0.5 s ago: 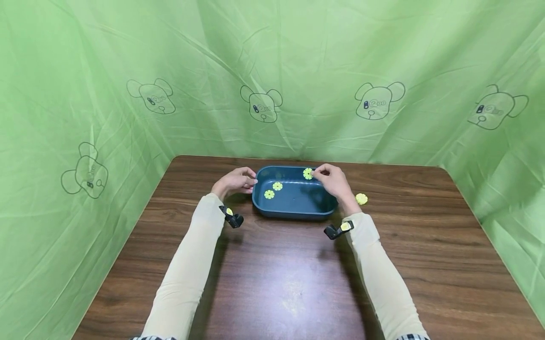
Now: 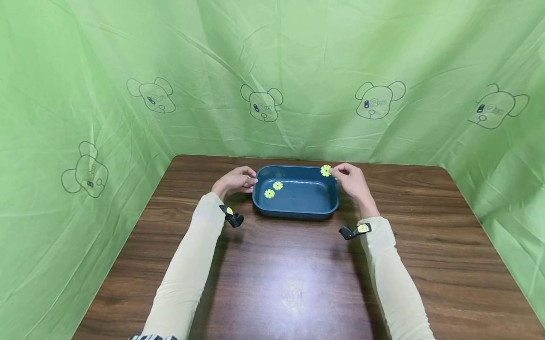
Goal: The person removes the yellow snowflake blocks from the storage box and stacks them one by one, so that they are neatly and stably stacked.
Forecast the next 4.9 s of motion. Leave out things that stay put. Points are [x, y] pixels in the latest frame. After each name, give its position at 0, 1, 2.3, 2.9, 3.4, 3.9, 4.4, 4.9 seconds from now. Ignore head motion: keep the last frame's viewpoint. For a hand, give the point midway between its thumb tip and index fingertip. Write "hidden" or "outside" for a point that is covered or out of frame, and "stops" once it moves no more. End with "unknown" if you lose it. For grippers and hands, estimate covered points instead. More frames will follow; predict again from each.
yellow snowflake block: [326, 171] [358, 182] [363, 198] stops
right hand: [331, 171] [364, 184] [371, 199] [372, 199] [373, 190] [362, 180] [338, 173] [311, 175]

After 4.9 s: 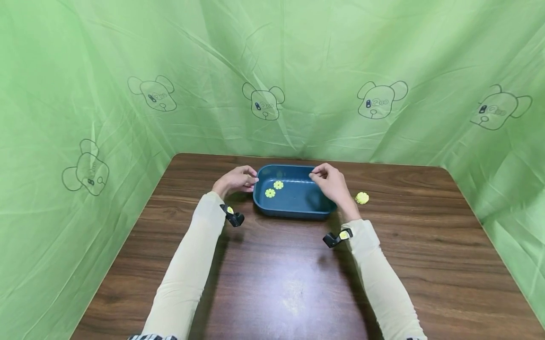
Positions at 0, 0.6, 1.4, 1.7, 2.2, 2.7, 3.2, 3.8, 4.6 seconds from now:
yellow snowflake block: [270, 193] [270, 193] [270, 193] [270, 193] [271, 194] [273, 195] [276, 189] [287, 186] [316, 179]
right hand: [311, 174] [287, 183] [273, 188] [270, 190] [271, 194] [274, 195] [278, 188] [289, 184] [321, 177]

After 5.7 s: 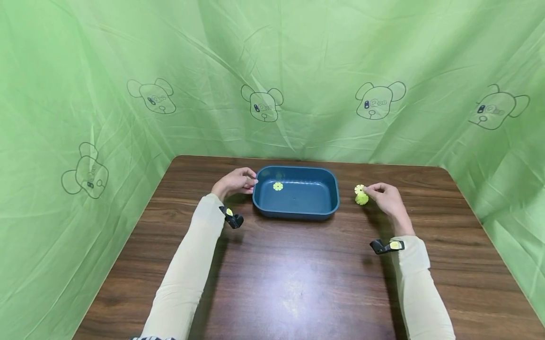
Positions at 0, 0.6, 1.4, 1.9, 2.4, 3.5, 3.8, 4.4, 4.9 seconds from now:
right hand: [367, 190] [370, 197] [370, 197] [374, 192] [367, 183] [313, 172] [300, 177] [288, 182] [280, 183]

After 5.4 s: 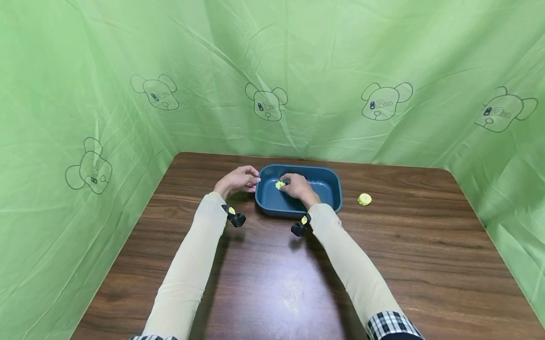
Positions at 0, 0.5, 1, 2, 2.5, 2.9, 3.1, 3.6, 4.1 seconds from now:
yellow snowflake block: [280, 185] [283, 186] [283, 189] [299, 181] [315, 177] [331, 179] [340, 180] [358, 184] [369, 196]
right hand: [279, 184] [283, 187] [286, 188] [303, 181] [320, 176] [337, 178] [346, 180] [365, 185] [375, 196]

